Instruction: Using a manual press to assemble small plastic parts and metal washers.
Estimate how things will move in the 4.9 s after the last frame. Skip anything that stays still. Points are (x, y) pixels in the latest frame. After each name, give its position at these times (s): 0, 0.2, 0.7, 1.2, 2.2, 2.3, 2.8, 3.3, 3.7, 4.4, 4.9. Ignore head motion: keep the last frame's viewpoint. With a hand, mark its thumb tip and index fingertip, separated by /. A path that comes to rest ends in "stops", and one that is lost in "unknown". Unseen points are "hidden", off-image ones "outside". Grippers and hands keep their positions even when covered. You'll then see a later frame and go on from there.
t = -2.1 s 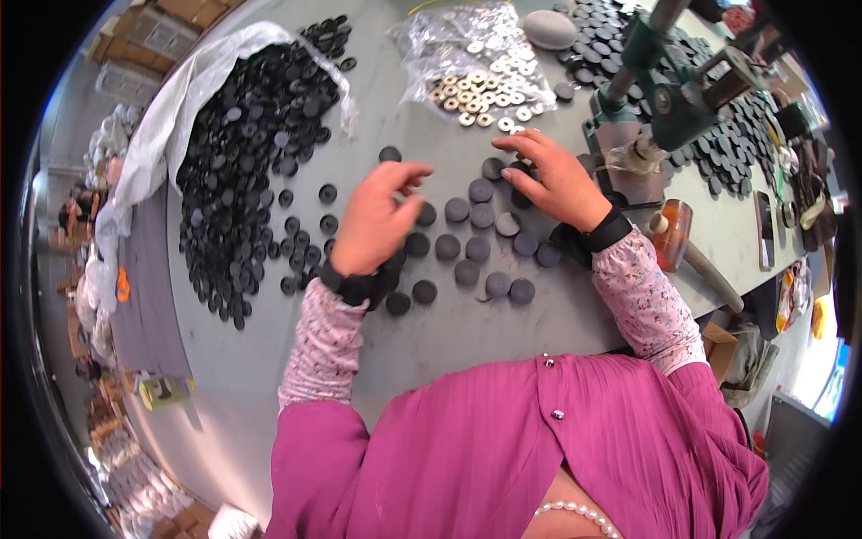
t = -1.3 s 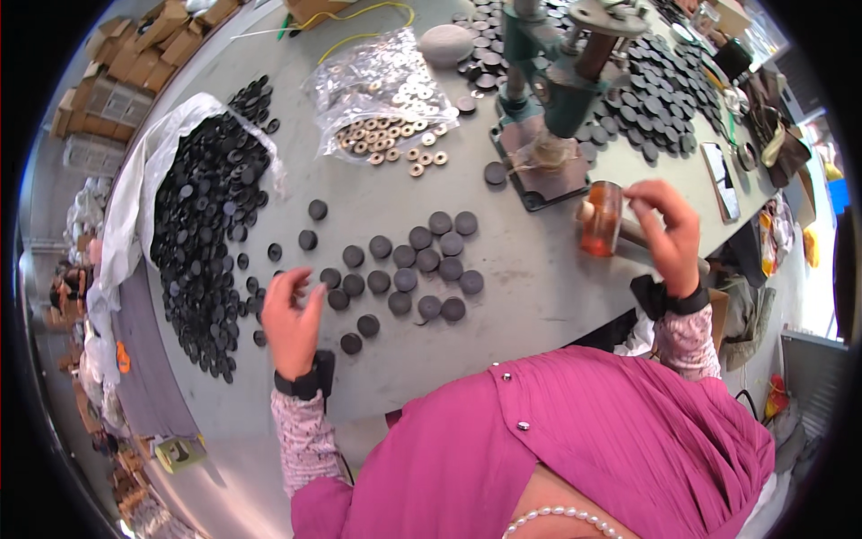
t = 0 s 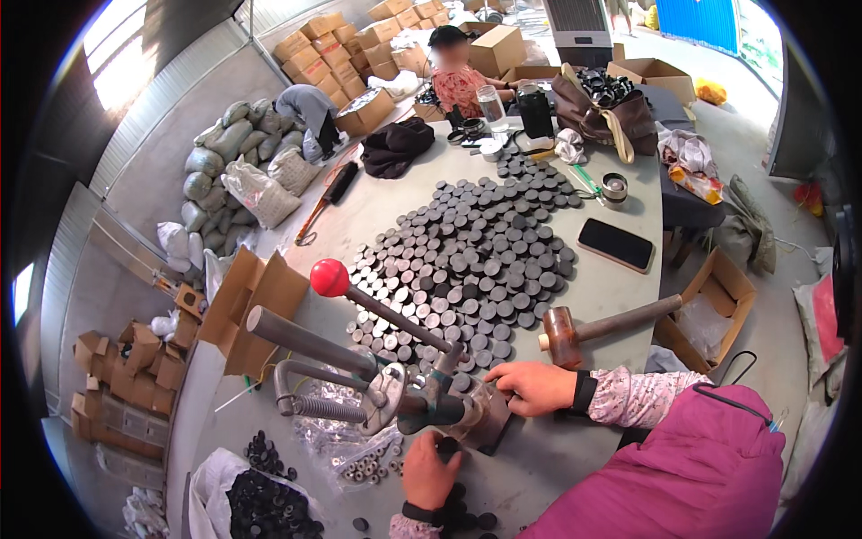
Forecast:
press lever with red ball knob: (384, 313) (384, 313) (384, 313) (402, 308) (469, 371) (464, 365) (514, 368) (456, 382) (461, 369) (480, 387) (473, 389)
black round cap: (447, 446) (433, 456) (459, 424) (457, 415) hidden hidden hidden hidden hidden hidden hidden
black round cap: hidden hidden hidden hidden (451, 449) (456, 429) hidden hidden hidden hidden hidden
black round cap: hidden hidden hidden hidden hidden hidden hidden (456, 482) (458, 420) hidden hidden
black round cap: (480, 515) (480, 515) (480, 515) (480, 515) (480, 515) (480, 515) (480, 515) (480, 515) (480, 516) (481, 516) (457, 418)
left hand: (455, 453)/(440, 438) (450, 458)/(434, 451) (471, 423)/(445, 409) (478, 404)/(442, 392) (464, 451)/(446, 445) (472, 425)/(455, 421) (462, 461)/(434, 450) (467, 490)/(449, 480) (476, 413)/(457, 410) (491, 527)/(473, 511) (473, 411)/(452, 406)
right hand: (514, 402)/(513, 397) (512, 394)/(507, 388) (517, 379)/(501, 381) (311, 231)/(307, 181) (509, 330)/(499, 316) (497, 313)/(479, 304) (579, 411)/(581, 396) (510, 330)/(486, 311) (503, 315)/(480, 302) (553, 387)/(555, 360) (534, 376)/(529, 348)

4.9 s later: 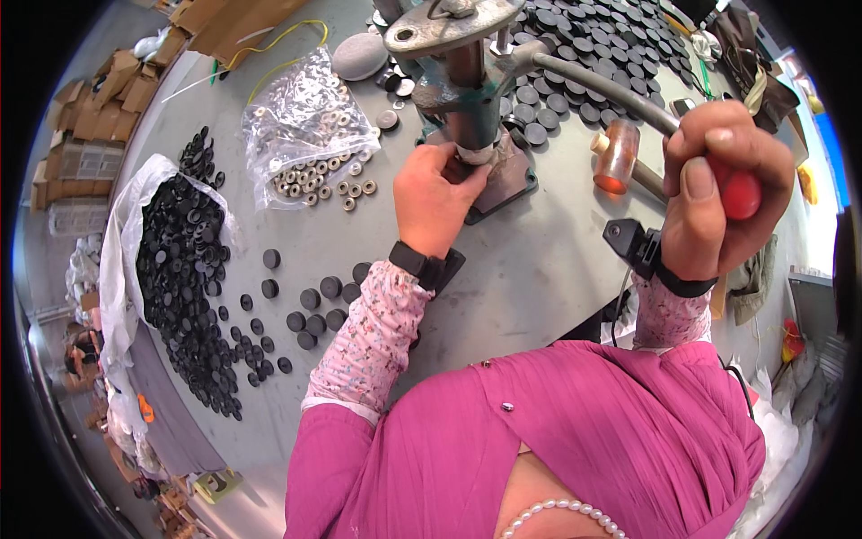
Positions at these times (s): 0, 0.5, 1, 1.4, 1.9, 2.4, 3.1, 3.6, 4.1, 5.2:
press lever with red ball knob: (629, 102) (608, 137) (629, 41) (635, 90) (615, 133) (642, 76) (631, 99) (640, 78) (618, 126) (600, 143)
black round cap: (362, 274) (368, 273) (401, 234) (466, 168) hidden hidden hidden hidden hidden hidden
black round cap: (392, 277) (392, 277) (420, 249) (421, 249) (423, 248) (461, 164) hidden hidden hidden hidden
black round cap: hidden hidden hidden hidden hidden hidden (386, 309) (470, 165) hidden hidden
left hand: (480, 171)/(459, 151) (384, 281)/(366, 255) (407, 243)/(396, 219) (489, 165)/(459, 126) (429, 271)/(413, 236) (488, 168)/(468, 153) (399, 316)/(384, 296) (485, 173)/(459, 138) (487, 186)/(443, 137) (435, 228)/(414, 190)
right hand: (692, 164)/(724, 126) (646, 250)/(677, 225) (705, 13)/outside (704, 142)/(733, 99) (662, 240)/(691, 214) (723, 105)/(722, 64) (685, 153)/(732, 123) (688, 126)/(721, 69) (656, 211)/(703, 197) (618, 251)/(652, 234)

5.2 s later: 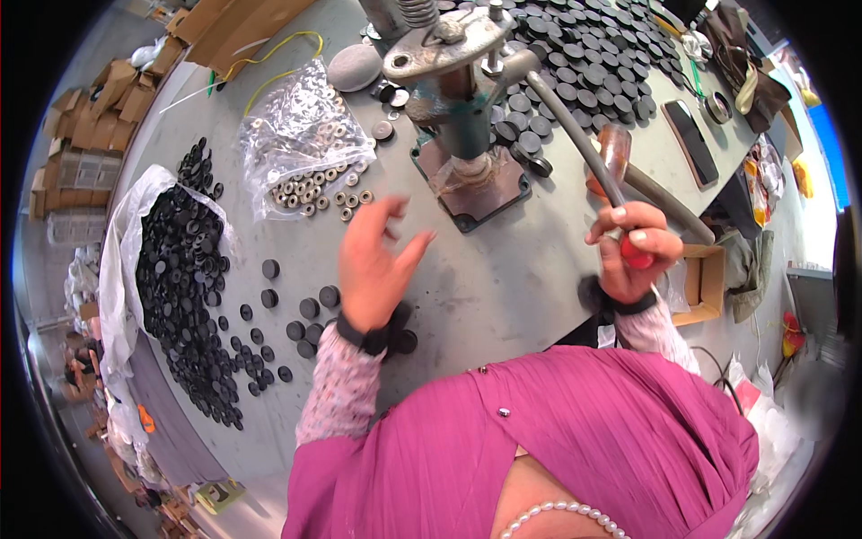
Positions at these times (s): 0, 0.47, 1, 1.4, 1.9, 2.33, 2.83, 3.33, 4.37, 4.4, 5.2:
press lever with red ball knob: (585, 148) (616, 71) (601, 66) (584, 148) (614, 78) (615, 72) (600, 115) (600, 113) (592, 152) (591, 155) (613, 75)
black round cap: hidden (352, 305) (450, 177) hidden hidden hidden hidden hidden hidden hidden hidden
black round cap: (336, 332) (336, 332) (336, 332) (343, 332) (347, 332) (432, 233) hidden hidden hidden hidden hidden
black round cap: (405, 341) (405, 341) (405, 341) (405, 341) (405, 341) (405, 341) (405, 341) (405, 341) hidden hidden (456, 201)
left hand: (426, 238)/(405, 202) (362, 317)/(346, 294) (475, 184)/(454, 165) (438, 253)/(418, 216) (354, 337)/(339, 316) (432, 247)/(417, 221) (469, 194)/(441, 166) (399, 344)/(396, 319) (436, 252)/(406, 208) (423, 277)/(402, 234) (464, 212)/(441, 179)
right hand: (606, 254)/(640, 235) (678, 102)/(699, 44) (736, 128)/(733, 62) (613, 266)/(639, 237) (749, 103)/(700, 53) (775, 82)/(704, 48) (705, 222)/(689, 158) (714, 213)/(693, 156) (648, 269)/(654, 224) (633, 276)/(643, 236) (742, 93)/(684, 49)

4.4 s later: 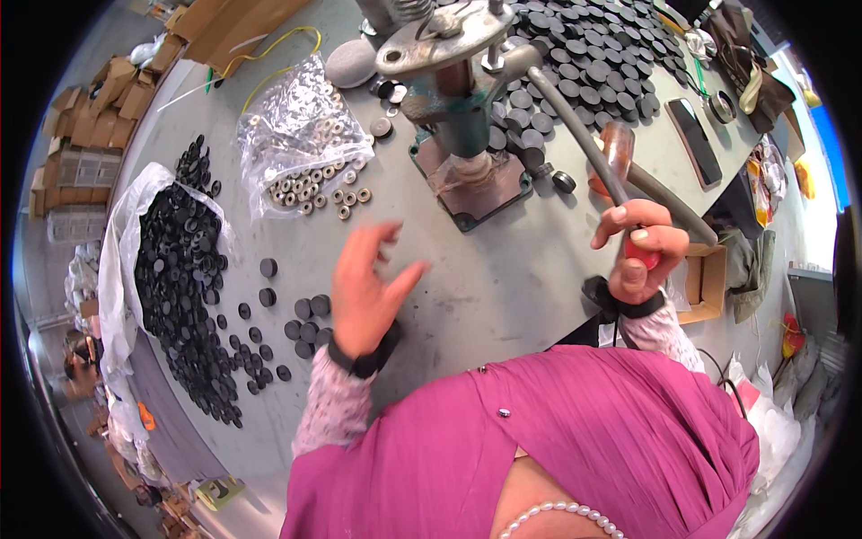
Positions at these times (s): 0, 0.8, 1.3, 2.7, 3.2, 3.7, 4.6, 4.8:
press lever with red ball knob: (587, 148) (607, 65) (577, 138) (579, 141) (549, 25) (560, 15) (577, 139) (587, 126)
black round cap: (322, 334) (322, 334) (322, 334) (322, 334) (345, 353) (361, 344) hidden hidden
left hand: (419, 272)/(397, 229) (460, 206)/(436, 173) (433, 211)/(393, 171) (445, 218)/(409, 169) (365, 365)/(349, 339) (364, 360)/(352, 338) (450, 203)/(421, 175) (342, 302)/(321, 277)
right hand: (631, 272)/(641, 231) (744, 85)/(682, 39) (625, 266)/(633, 222) (632, 269)/(635, 225) unknown

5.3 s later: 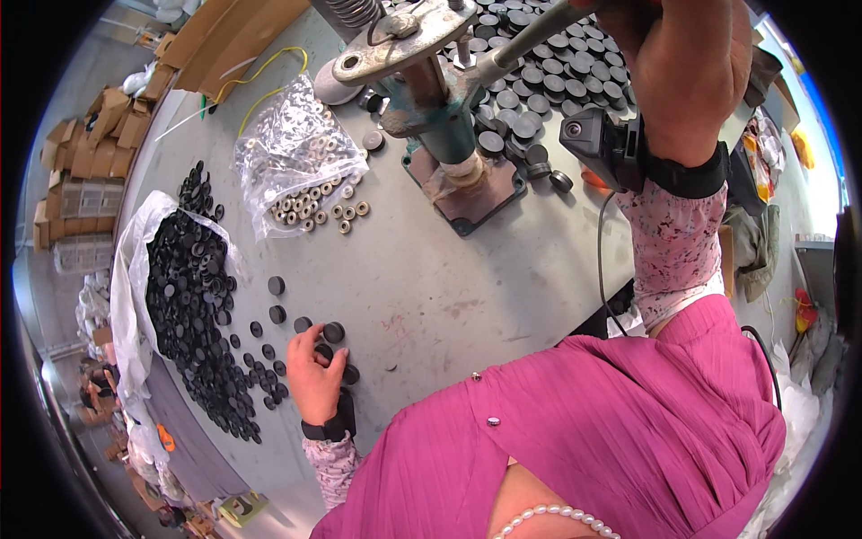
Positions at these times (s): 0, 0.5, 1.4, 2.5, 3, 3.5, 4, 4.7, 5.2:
press lever with red ball knob: (552, 24) (555, 22) (579, 107) (581, 131) (587, 73) (571, 41) (585, 101) (573, 50) (567, 42)
black round cap: (333, 333) (444, 202) hidden hidden hidden hidden hidden hidden hidden
black round cap: (276, 286) (276, 286) (276, 286) (276, 286) (276, 284) (417, 215) (442, 181) hidden hidden
black round cap: (277, 314) (277, 314) (262, 311) stops
black round cap: (322, 351) (322, 351) (322, 351) (322, 351) (322, 351) (322, 351) (322, 351) (323, 350) (411, 245)
left hand: (338, 353)/(320, 333) (453, 218)/(433, 194) (298, 320)/(276, 314) (453, 209)/(416, 173) (280, 302)/(264, 287) (434, 226)/(397, 178) (469, 177)/(423, 143) (329, 365)/(306, 351) (425, 256)/(385, 213)

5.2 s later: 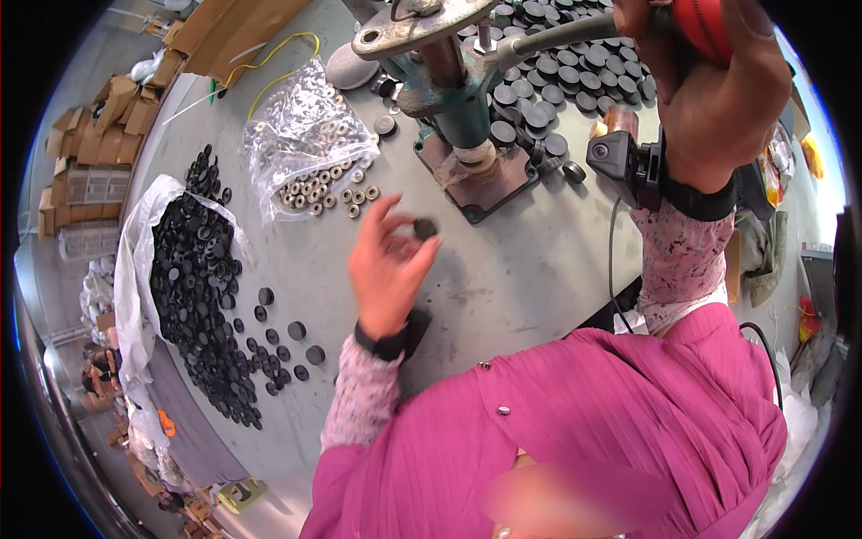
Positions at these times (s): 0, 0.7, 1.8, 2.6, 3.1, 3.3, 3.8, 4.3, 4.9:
press lever with red ball knob: (595, 28) (594, 133) (589, 27) (586, 119) (607, 50) (609, 48) (608, 68) (601, 127) (614, 23)
black round cap: (315, 354) (315, 354) (436, 216) hidden hidden hidden hidden hidden hidden
black round cap: hidden hidden hidden hidden (362, 343) (438, 242) (469, 160) hidden hidden
black round cap: (342, 383) (342, 383) (342, 383) (342, 383) (342, 383) (342, 383) (342, 383) (381, 318) (451, 205)
left hand: (436, 243)/(397, 198) (422, 227)/(391, 191) (448, 231)/(427, 208) (368, 297)/(345, 276) (370, 352)/(350, 338) (444, 257)/(425, 231) (495, 163)/(463, 141) (349, 370)/(312, 361) (456, 220)/(426, 188)

